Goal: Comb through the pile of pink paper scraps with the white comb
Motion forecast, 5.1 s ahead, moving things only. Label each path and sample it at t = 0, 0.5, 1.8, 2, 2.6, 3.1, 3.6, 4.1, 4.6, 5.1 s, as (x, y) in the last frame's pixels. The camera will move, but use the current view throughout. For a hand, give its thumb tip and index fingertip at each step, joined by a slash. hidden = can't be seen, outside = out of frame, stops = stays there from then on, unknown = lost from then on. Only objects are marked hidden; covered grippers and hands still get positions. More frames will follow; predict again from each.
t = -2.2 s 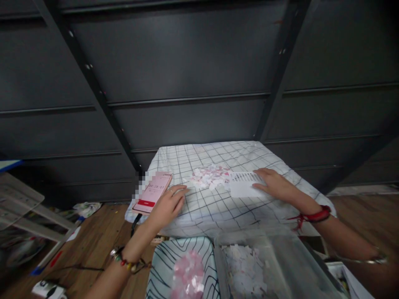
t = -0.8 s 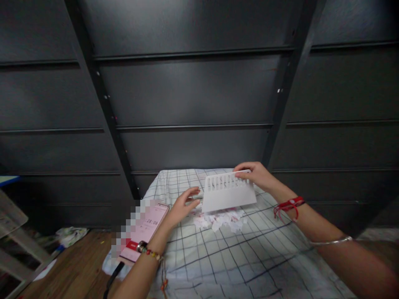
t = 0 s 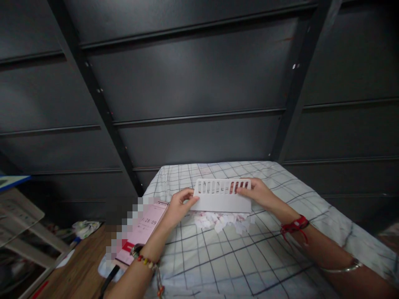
white slotted plastic comb: (222, 195) (231, 196) (227, 209) (228, 213) (230, 209) (232, 205) (234, 209) stops
left hand: (200, 198)/(199, 198) (188, 185)/(194, 186) (189, 187)/(196, 190) (189, 188)/(196, 191) (192, 190)/(198, 193) stops
right hand: (234, 189)/(231, 189) (241, 188)/(242, 186) (237, 197)/(240, 195) (239, 198)/(241, 195) (239, 197)/(241, 194) (242, 193)/(245, 191) (244, 195)/(246, 192) (245, 195)/(247, 192) (242, 196)/(245, 193) (242, 197)/(245, 195)

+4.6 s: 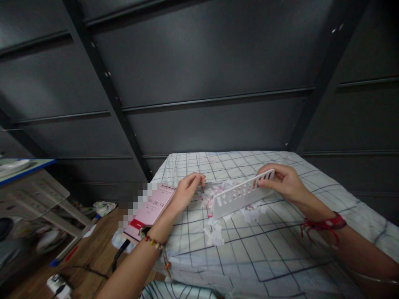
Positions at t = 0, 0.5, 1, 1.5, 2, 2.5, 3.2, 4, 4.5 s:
white slotted plastic comb: (243, 195) (242, 196) (241, 196) (241, 195) (243, 198) (241, 203) (238, 193) (240, 197) (241, 195)
right hand: (255, 182)/(257, 180) (254, 183)/(257, 182) (253, 184)/(256, 182) (253, 182)/(256, 181) (254, 185)/(257, 183) (253, 190)/(254, 188) (251, 185)/(253, 184) (252, 187)/(254, 186) (256, 186)/(258, 183)

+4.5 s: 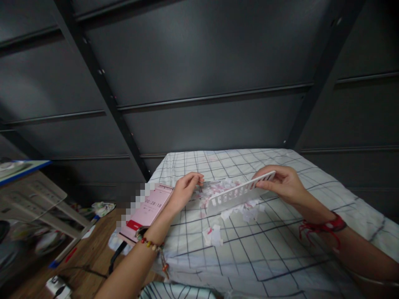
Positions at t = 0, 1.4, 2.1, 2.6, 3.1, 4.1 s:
white slotted plastic comb: (239, 195) (247, 195) (248, 191) (244, 196) (241, 195) (239, 194)
right hand: (253, 185)/(256, 182) (261, 183)/(261, 179) (262, 180)/(263, 177) (257, 185)/(258, 183) (254, 186)/(255, 185) (254, 184)/(255, 182)

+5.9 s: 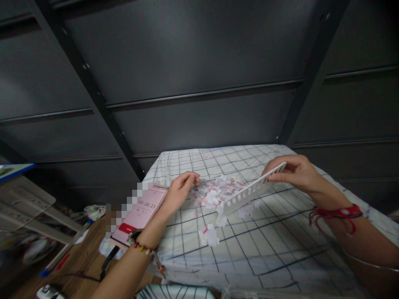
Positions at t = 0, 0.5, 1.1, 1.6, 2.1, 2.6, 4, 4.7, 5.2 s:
white slotted plastic comb: (252, 191) (251, 194) (253, 193) (247, 191) (242, 190) (248, 185) (251, 186) (243, 191) (250, 193)
right hand: (266, 179)/(267, 177) (264, 180)/(265, 177) (265, 179)/(266, 175) (259, 180)/(261, 176) (254, 180)/(256, 177) (261, 176)/(263, 174) (266, 174)/(267, 171) (257, 180)/(258, 178) (262, 181)/(262, 178)

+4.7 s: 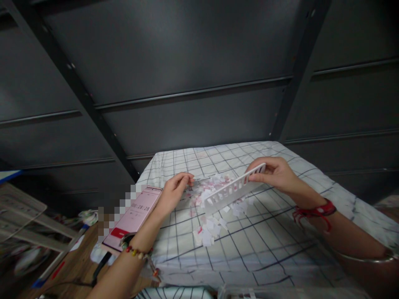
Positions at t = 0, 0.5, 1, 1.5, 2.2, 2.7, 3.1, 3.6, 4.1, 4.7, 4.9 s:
white slotted plastic comb: (234, 190) (241, 192) (237, 191) (242, 195) (242, 189) (244, 194) (241, 187) (239, 189) (234, 190) (230, 187) (230, 190)
right hand: (247, 179)/(248, 176) (252, 179)/(253, 177) (249, 180)/(251, 176) (254, 182)/(255, 179) (254, 179)/(256, 175) (256, 181)/(256, 178) (253, 178)/(255, 175) (251, 180)/(252, 177) (246, 183)/(247, 180) stops

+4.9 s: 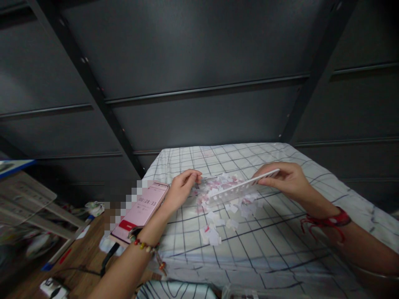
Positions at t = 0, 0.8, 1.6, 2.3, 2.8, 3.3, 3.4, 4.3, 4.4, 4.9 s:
white slotted plastic comb: (241, 189) (241, 187) (239, 190) (247, 188) (247, 189) (244, 185) (246, 184) (250, 191) (250, 189) (253, 191)
right hand: (256, 182)/(257, 180) (255, 182)/(255, 180) (254, 183)/(254, 181) (260, 180)/(262, 179) (259, 181)/(261, 179) (256, 179)/(259, 177) (258, 179)/(260, 176) (263, 182)/(264, 180) (263, 181)/(265, 179) (267, 181)/(266, 179)

